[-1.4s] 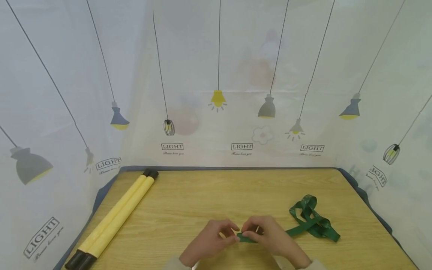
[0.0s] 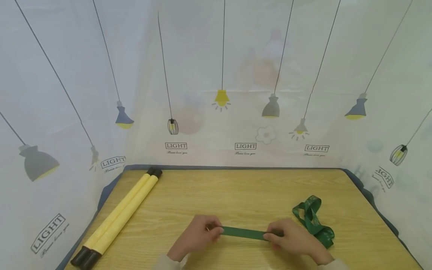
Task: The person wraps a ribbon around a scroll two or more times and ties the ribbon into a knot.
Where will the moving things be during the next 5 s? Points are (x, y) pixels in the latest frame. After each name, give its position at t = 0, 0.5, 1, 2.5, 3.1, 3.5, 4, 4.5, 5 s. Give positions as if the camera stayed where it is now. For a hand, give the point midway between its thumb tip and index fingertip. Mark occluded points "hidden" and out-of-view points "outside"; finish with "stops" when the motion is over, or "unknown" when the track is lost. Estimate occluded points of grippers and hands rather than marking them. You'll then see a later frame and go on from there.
green ribbon: (307, 224) (274, 228) (278, 224) (276, 226) stops
left hand: (224, 227) (208, 218) (188, 214) (169, 221) (162, 210) (153, 192) (141, 195) (138, 201) (140, 202)
right hand: (265, 234) (280, 229) (292, 224) stops

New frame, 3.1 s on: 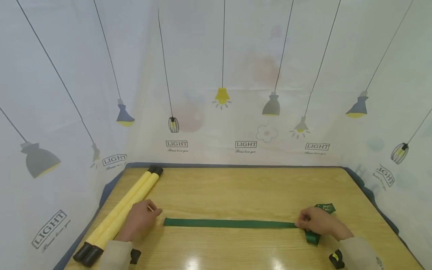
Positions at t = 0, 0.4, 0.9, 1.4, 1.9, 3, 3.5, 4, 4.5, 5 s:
yellow scroll with dark ends: (123, 210) (123, 210) (124, 212) (124, 212) (128, 212) (164, 211) (185, 213) (203, 216) (225, 220) (233, 225)
left hand: (162, 207) (154, 190) (142, 193) (139, 198) (141, 199) (172, 200) (190, 201) (208, 199) (227, 203) (235, 205)

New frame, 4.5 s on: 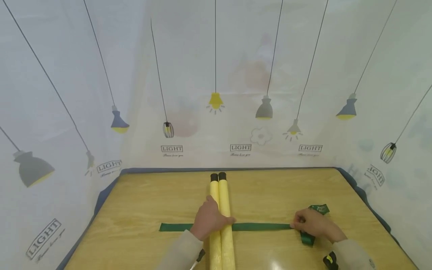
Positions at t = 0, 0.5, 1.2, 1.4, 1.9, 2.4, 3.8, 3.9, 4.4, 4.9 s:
yellow scroll with dark ends: (221, 223) (229, 228) stops
green ribbon: (270, 227) (271, 226) (271, 226) (271, 226) (271, 226) (270, 226) (265, 228) (265, 228) (259, 229) (251, 226)
left hand: (223, 206) (231, 208) (233, 210) (231, 208) (215, 201) (202, 210) (186, 215) (183, 214) (167, 210) (146, 208)
right hand: (290, 222) (291, 222) (290, 222) (290, 222) (289, 221) (289, 221) (296, 228) (296, 229) (306, 229) (323, 217)

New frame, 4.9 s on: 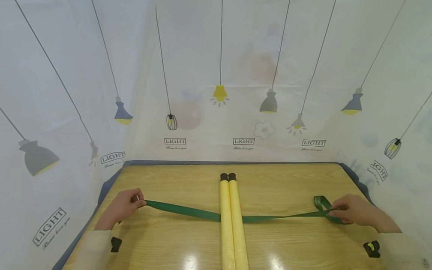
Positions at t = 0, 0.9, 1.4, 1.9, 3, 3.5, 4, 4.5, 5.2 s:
left hand: (149, 200) (117, 198) (113, 201) (163, 205) (196, 215) (195, 209) (200, 192) (212, 184) (229, 192)
right hand: (325, 211) (366, 198) (365, 207) (321, 199) (288, 214) (285, 208) (279, 191) (267, 188) (250, 188)

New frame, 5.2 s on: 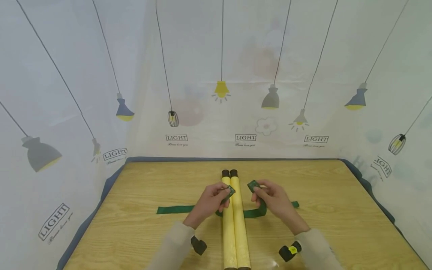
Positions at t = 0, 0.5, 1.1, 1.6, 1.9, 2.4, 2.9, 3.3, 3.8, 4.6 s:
green ribbon: (248, 214) (247, 212) (243, 208) (238, 203) (240, 203) (241, 200) (237, 200) stops
left hand: (231, 189) (237, 193) (236, 196) (233, 194) (231, 193) (231, 187) (231, 186) (233, 187) (234, 193) (232, 185)
right hand: (251, 184) (239, 187) (235, 196) (240, 198) (246, 197) (257, 190) (243, 216) (239, 194) (234, 194) (240, 192)

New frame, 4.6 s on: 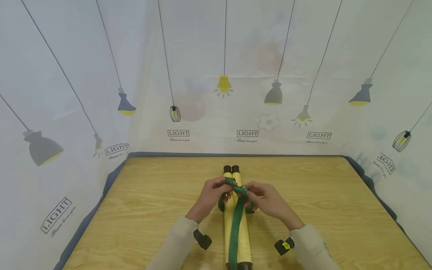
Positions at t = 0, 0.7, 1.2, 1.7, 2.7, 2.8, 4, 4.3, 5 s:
green ribbon: (240, 196) (239, 191) (234, 186) (235, 193) (235, 203) stops
left hand: (234, 182) (222, 176) (200, 169) (185, 173) (170, 186) (169, 187) (137, 193) (132, 191) (185, 212)
right hand: (242, 188) (255, 182) (267, 181) (281, 186) (294, 193) (294, 194) (334, 190) (344, 188) (337, 191)

